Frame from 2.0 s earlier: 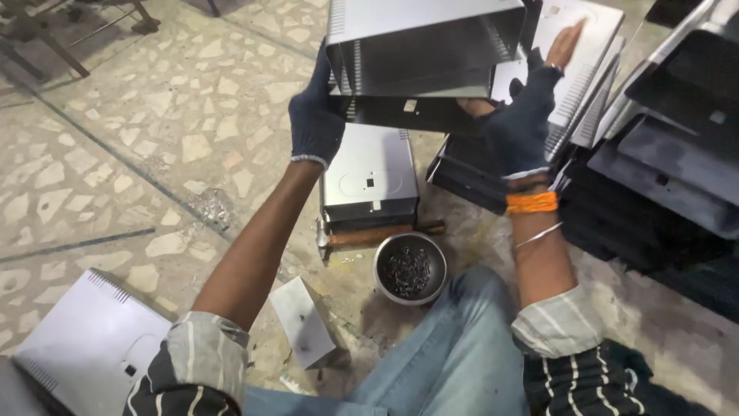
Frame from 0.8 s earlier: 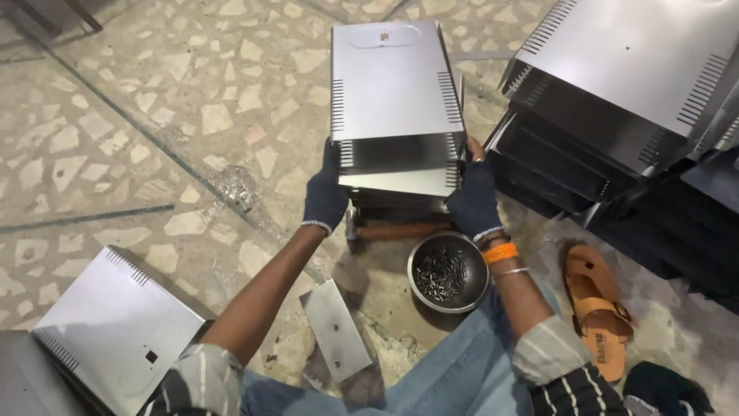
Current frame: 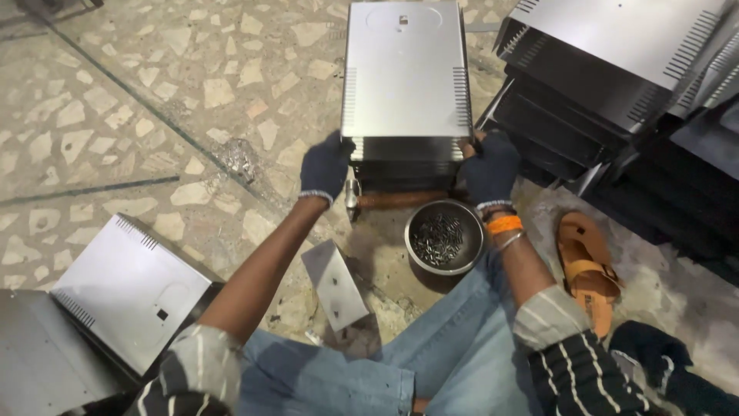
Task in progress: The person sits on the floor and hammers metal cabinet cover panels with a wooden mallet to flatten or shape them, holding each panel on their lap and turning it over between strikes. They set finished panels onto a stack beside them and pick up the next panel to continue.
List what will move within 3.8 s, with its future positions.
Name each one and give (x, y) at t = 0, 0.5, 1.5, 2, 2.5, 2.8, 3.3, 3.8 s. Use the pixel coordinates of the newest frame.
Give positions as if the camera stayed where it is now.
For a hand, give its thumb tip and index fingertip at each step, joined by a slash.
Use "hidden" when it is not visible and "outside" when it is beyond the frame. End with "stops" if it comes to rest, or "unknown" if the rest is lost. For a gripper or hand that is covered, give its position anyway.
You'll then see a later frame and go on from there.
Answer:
stack of metal cover panels: (406, 133) (414, 197) (414, 197) (414, 197) (414, 197) (414, 197) (414, 197) (407, 114)
vented silver cover panel: (405, 69) (414, 132) (414, 132) (414, 132) (414, 132) (414, 132) (414, 132) (405, 54)
wooden-handled hammer: (398, 200) (411, 205) (388, 214) (398, 255) (394, 229) (398, 227) (389, 227) (389, 227)
steel bowl of rivets: (445, 238) (445, 238) (415, 268) (403, 262) (402, 259) (399, 250) (395, 264) (393, 264)
left hand: (353, 145)/(347, 137) (350, 188)/(341, 170) (403, 294)/(387, 283) (406, 280)/(408, 269) (416, 262)/(414, 254) (418, 271)/(419, 265) (405, 261)/(396, 256) (410, 257)/(401, 255)
right hand: (461, 144)/(470, 136) (482, 200)/(486, 192) (453, 234)/(456, 215) (420, 301)/(420, 277) (415, 276)/(419, 255) (418, 280)/(422, 258) (391, 186)/(422, 140) (390, 165)/(422, 141)

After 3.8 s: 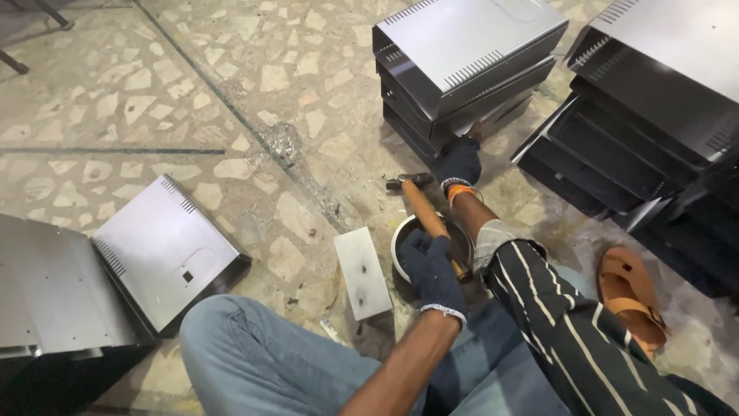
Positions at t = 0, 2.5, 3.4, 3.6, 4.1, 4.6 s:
stack of metal cover panels: (462, 98) (455, 173) stops
vented silver cover panel: (471, 37) (398, 217) (305, 233) (291, 237) (314, 226) (328, 250)
wooden-handled hammer: (425, 215) (425, 215) (406, 230) (429, 210) (434, 226) (444, 245)
steel bowl of rivets: (425, 245) (432, 266) (432, 266) (432, 266) (432, 266) hidden
right hand: (430, 156)/(466, 138) (430, 204)/(448, 153) (405, 251)/(409, 232) (443, 238)/(442, 220) (443, 223)/(446, 210) (417, 264)/(421, 230)

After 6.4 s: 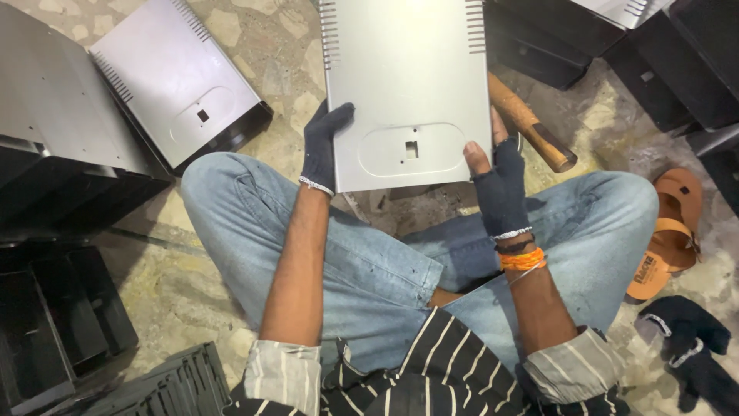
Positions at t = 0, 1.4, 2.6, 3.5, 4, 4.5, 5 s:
wooden-handled hammer: (523, 118) (523, 118) (529, 113) (470, 157) (463, 165) (469, 154) (463, 169)
right hand: (468, 146)/(488, 106) (468, 139)/(484, 104) (520, 153)/(534, 166) (466, 194)/(491, 179) (461, 197)/(488, 182) (458, 200)/(486, 187) (463, 197)/(489, 188)

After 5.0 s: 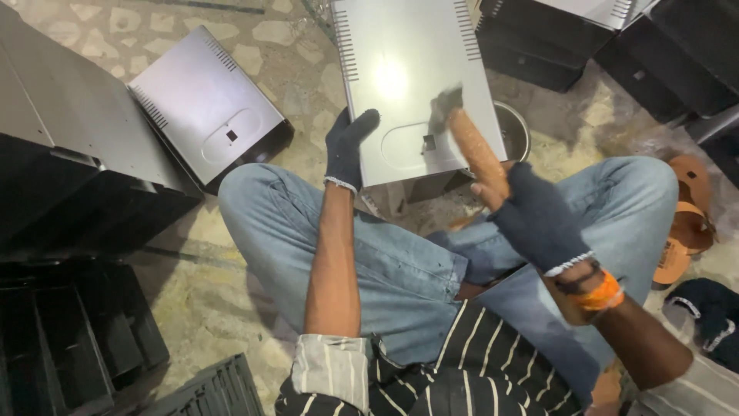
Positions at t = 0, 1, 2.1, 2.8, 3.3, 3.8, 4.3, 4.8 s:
vented silver cover panel: (416, 86) (415, 88) (416, 85) (388, 70) (353, 51) (327, 8) (221, 61) (193, 105)
wooden-handled hammer: (479, 156) (642, 172) (589, 97) (542, 128) (498, 93) (520, 115) stops
left hand: (373, 115)/(372, 103) (375, 116)/(373, 104) (375, 114)/(374, 102) (336, 115)/(347, 105) (327, 114)/(342, 104) (286, 83)/(301, 67) (179, 86)/(187, 73) (207, 177)/(210, 170)
right hand: (481, 183)/(504, 176) (511, 193)/(540, 181) (535, 131)/(553, 146) (523, 132)/(535, 127) (496, 111)/(511, 99) (380, 2)/(375, 22) (195, 103)/(187, 73) (233, 86)/(233, 54)

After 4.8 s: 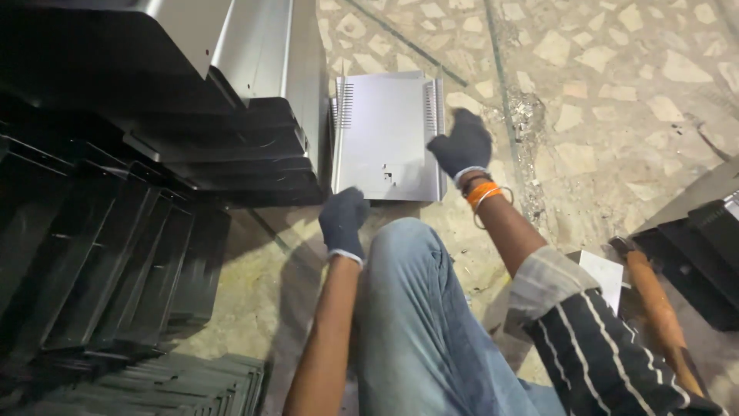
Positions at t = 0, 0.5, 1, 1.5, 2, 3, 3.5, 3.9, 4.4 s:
rectangular metal block: (598, 281) (598, 281) (598, 281) (608, 326) (571, 308) (572, 307) (569, 295) (562, 301) (565, 303)
left hand: (358, 194)/(361, 189) (371, 193)/(373, 192) (416, 144)/(421, 149) (574, 248)/(575, 242) (540, 263)/(545, 255) (541, 255)/(554, 262) (536, 260)/(536, 244) stops
right hand: (428, 143)/(445, 122) (429, 167)/(439, 159) (484, 165)/(487, 160) (604, 345)/(613, 334) (579, 340)/(599, 328) (619, 337)/(617, 329) (585, 354)/(590, 353) (615, 353)/(616, 346) (612, 324)/(623, 329)

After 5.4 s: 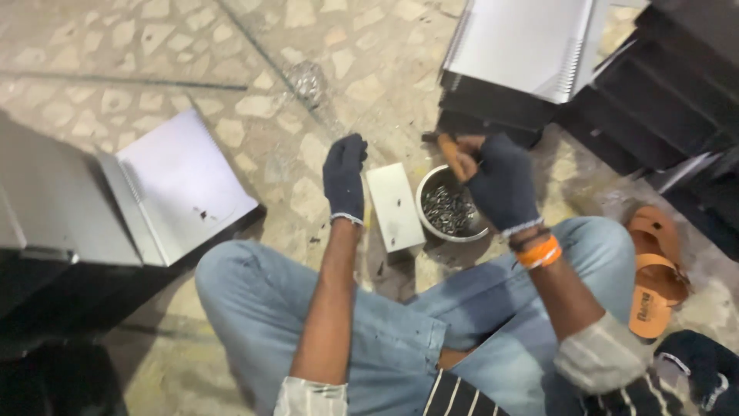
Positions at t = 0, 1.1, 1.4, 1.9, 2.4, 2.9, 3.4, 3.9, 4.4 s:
vented silver cover panel: (522, 44) (444, 76) (447, 53) (376, 158) (379, 167) stops
left hand: (352, 143)/(359, 140) (374, 122)/(389, 119) (201, 100)/(245, 78) (327, 192)/(328, 176) (342, 199)/(337, 175) stops
right hand: (458, 159)/(462, 142) (536, 107)/(591, 31) (476, 79)/(530, 24) (435, 194)/(445, 148) (433, 200)/(449, 155) (434, 197)/(451, 154) (435, 197)/(449, 156) (429, 193)/(441, 153) (432, 189)/(440, 149)

